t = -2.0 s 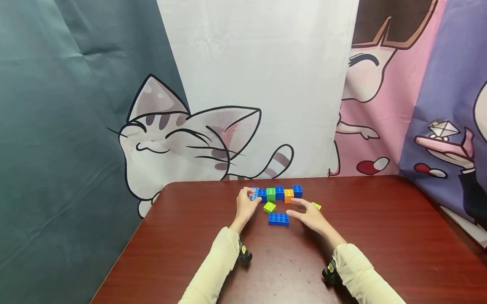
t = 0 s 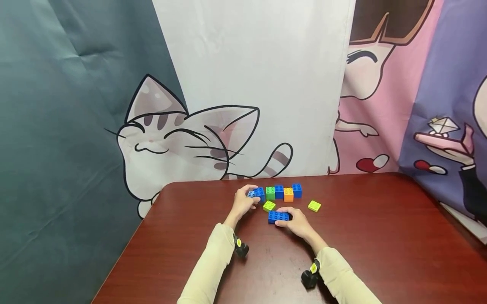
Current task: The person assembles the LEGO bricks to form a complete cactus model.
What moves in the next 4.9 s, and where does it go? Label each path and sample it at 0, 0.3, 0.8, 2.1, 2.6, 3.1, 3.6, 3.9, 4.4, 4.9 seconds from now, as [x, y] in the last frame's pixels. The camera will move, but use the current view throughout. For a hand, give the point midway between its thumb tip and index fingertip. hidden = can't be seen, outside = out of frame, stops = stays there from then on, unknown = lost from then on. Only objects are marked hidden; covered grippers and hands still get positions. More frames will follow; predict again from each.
long dark blue LEGO brick: [279, 217] [282, 214] [291, 205] [289, 201] [284, 206] [281, 210] stops
square dark blue LEGO brick: [259, 194] [261, 194] [263, 200] [272, 217] [274, 219] stops
left hand: [258, 194] [260, 195] [264, 201] [272, 216] stops
right hand: [276, 218] [279, 215] [288, 206] [287, 201] [282, 204] [279, 208] stops

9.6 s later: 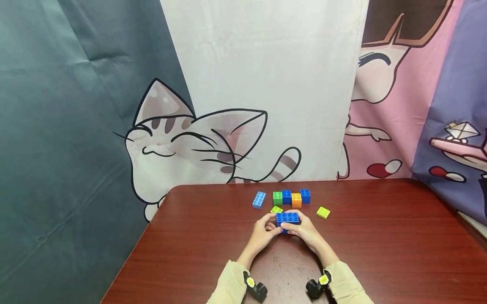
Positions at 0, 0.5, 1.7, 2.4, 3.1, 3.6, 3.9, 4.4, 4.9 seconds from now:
left hand: [280, 223] [280, 223] [271, 220] [274, 213] stops

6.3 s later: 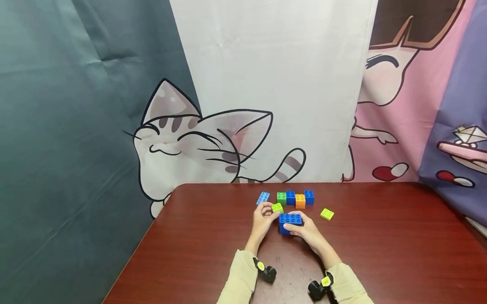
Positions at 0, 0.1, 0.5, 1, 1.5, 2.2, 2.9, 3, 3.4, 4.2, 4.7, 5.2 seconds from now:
lime green square LEGO plate: [277, 208] [277, 208] [276, 208] [276, 208] [277, 207] [280, 209] [283, 211] stops
left hand: [276, 210] [276, 210] [276, 211] [276, 210] [277, 209] [281, 210] [283, 214] [283, 215] [283, 216] stops

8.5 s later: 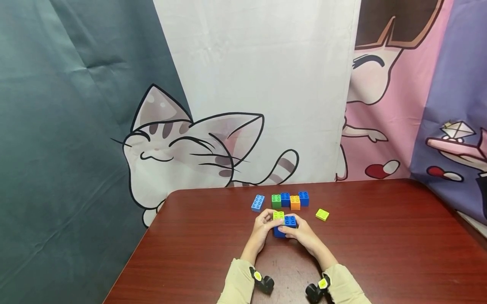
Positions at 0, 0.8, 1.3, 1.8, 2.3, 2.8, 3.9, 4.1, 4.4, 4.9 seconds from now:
left hand: [281, 219] [268, 212] [254, 210] [254, 209] [255, 207] [257, 207] [258, 207] [257, 206] [255, 206] [248, 206]

